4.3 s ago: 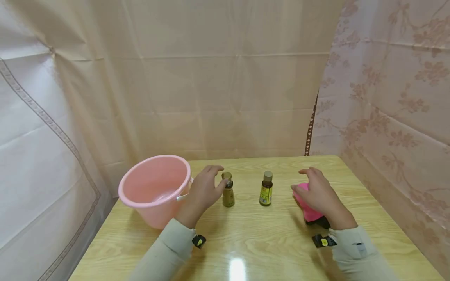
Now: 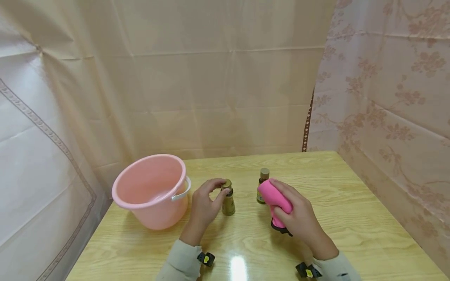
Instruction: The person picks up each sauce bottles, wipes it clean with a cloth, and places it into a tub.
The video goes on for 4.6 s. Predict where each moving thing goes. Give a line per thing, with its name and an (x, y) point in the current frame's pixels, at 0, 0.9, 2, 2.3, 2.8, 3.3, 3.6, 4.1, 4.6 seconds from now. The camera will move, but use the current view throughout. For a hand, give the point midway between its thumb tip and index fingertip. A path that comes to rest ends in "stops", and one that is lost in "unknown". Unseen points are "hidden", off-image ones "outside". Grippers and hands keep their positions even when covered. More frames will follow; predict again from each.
pink and black cloth: (276, 205) (255, 203) (249, 210) (248, 211) (247, 211) (247, 213) (248, 215) (247, 219) (248, 222)
right hand: (273, 193) (252, 192) (244, 199) (243, 201) (242, 200) (242, 203) (242, 204) (242, 209) (243, 212)

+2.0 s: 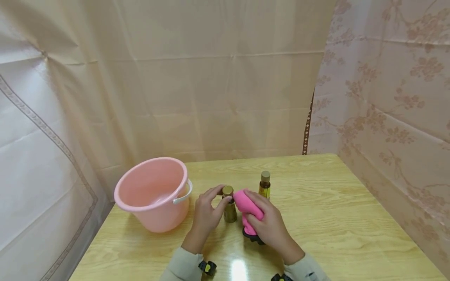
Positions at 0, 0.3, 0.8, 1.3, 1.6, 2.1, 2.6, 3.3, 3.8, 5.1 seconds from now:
pink and black cloth: (250, 212) (249, 213) (248, 213) (248, 215) (248, 218) (248, 221) (249, 225) (246, 225) (246, 222) (247, 216)
right hand: (245, 202) (244, 203) (243, 203) (243, 205) (243, 207) (243, 211) (244, 215) (242, 215) (240, 211) (243, 205)

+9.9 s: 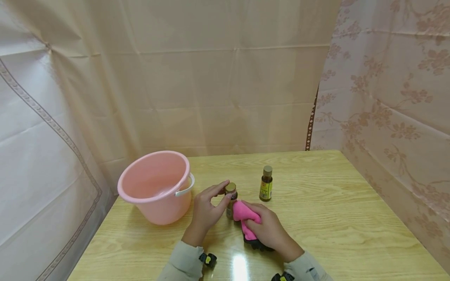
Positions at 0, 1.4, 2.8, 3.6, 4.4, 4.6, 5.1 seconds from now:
pink and black cloth: (248, 220) (255, 208) (246, 211) (250, 208) (250, 211) stops
right hand: (243, 210) (254, 193) (244, 203) (245, 201) (247, 208) stops

